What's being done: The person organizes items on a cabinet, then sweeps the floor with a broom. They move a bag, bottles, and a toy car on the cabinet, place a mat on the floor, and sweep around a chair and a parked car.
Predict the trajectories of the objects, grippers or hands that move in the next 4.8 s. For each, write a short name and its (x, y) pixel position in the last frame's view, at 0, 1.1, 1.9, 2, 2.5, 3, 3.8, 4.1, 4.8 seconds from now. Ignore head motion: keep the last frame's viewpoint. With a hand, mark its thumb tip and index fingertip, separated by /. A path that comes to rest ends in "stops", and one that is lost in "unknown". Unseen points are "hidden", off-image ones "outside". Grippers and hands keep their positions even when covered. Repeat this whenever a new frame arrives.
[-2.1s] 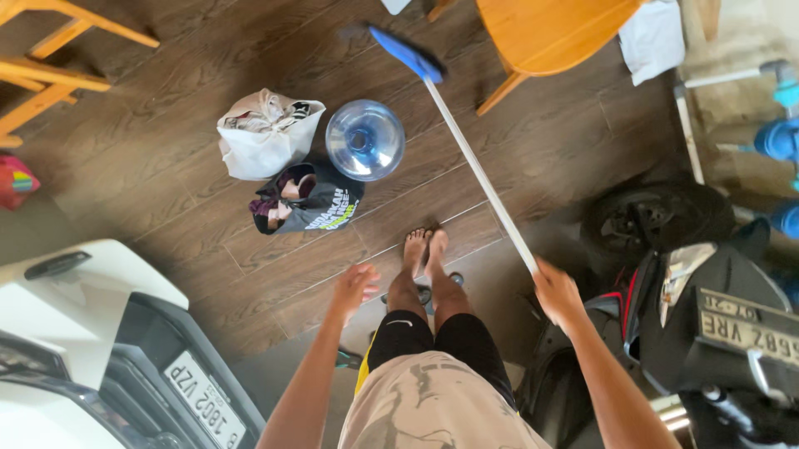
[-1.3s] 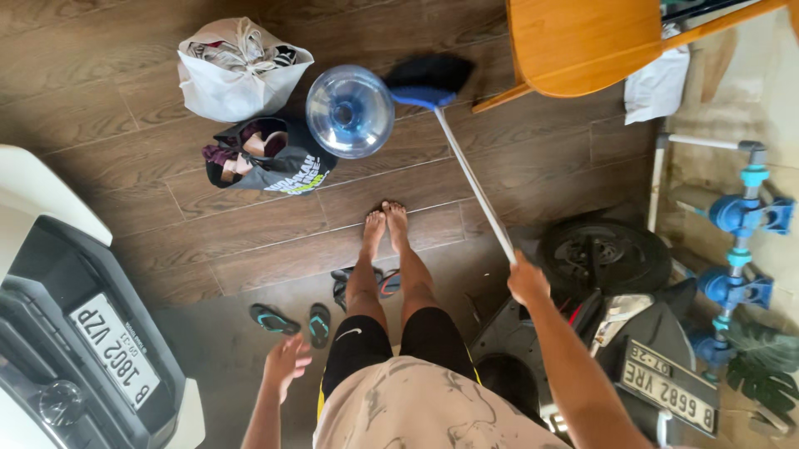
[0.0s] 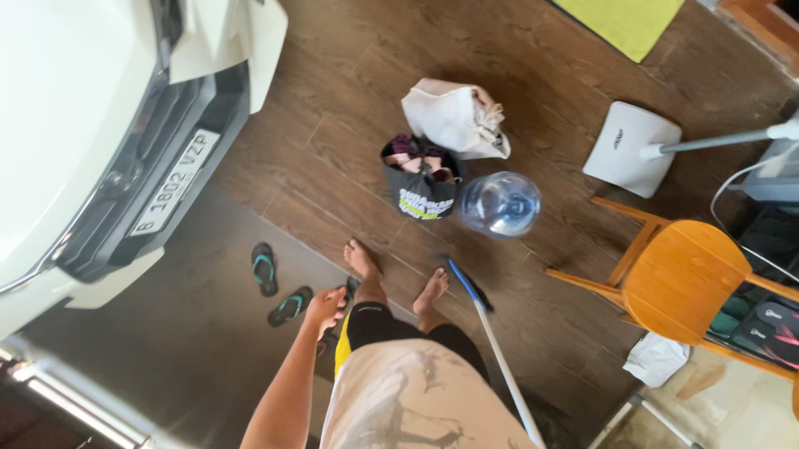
blue broom with white handle: (497, 352) (347, 50) (334, 56) (322, 30) (200, 201) (236, 219) outside outside outside
left hand: (347, 287)/(346, 293) (376, 86)/(390, 103) (245, 225)/(263, 231) (245, 237)/(260, 242) (231, 320)/(251, 320) (194, 233)/(221, 238) outside outside outside
right hand: (527, 426)/(530, 430) (373, 99)/(377, 98) (391, 87)/(405, 95) (358, 81)/(372, 75) (226, 253)/(240, 242) (294, 215)/(289, 210) outside outside outside

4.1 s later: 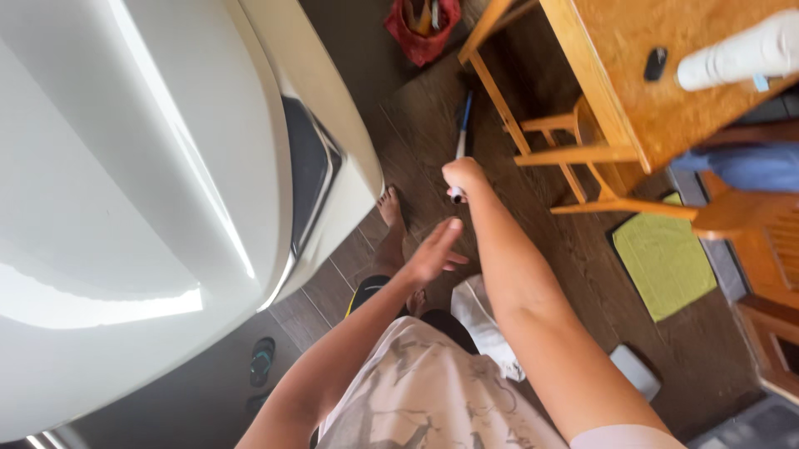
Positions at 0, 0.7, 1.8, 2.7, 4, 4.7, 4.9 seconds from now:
blue broom with white handle: (461, 146) (501, 110) (466, 141) (563, 77) (563, 131) (494, 130) (491, 143)
left hand: (456, 223)/(451, 217) (417, 159)/(412, 165) (410, 169)/(407, 175) (464, 166)/(459, 172) (439, 190)/(433, 196) (415, 222)/(409, 225) (410, 242)/(405, 244)
right hand: (450, 170)/(446, 176) (514, 174)/(521, 174) (472, 178)/(473, 184) (544, 97)/(555, 97) (592, 189)/(595, 188) (538, 200)/(535, 175) (531, 213)/(530, 192)

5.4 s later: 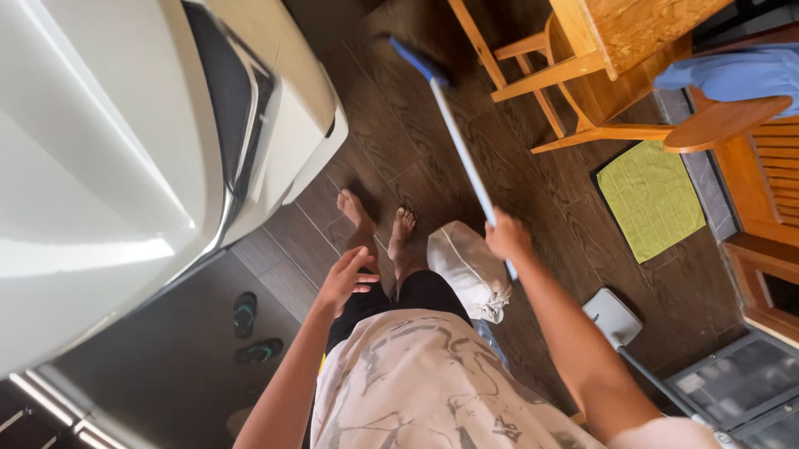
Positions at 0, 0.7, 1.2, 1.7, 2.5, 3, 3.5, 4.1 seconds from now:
blue broom with white handle: (459, 145) (454, 196) (411, 193) (272, 324) (362, 328) (401, 274) (175, 403) (175, 432)
left hand: (364, 251)/(367, 248) (302, 329)/(298, 329) (293, 350)/(295, 344) outside (222, 448)/(231, 440) (259, 441)/(258, 435) outside outside
right hand: (483, 220)/(489, 212) (479, 269)/(481, 261) (423, 241)/(425, 237) (290, 357)/(298, 356) (439, 379)/(444, 369) (406, 293)/(412, 295) (193, 417)/(198, 418) (223, 424)/(229, 410)

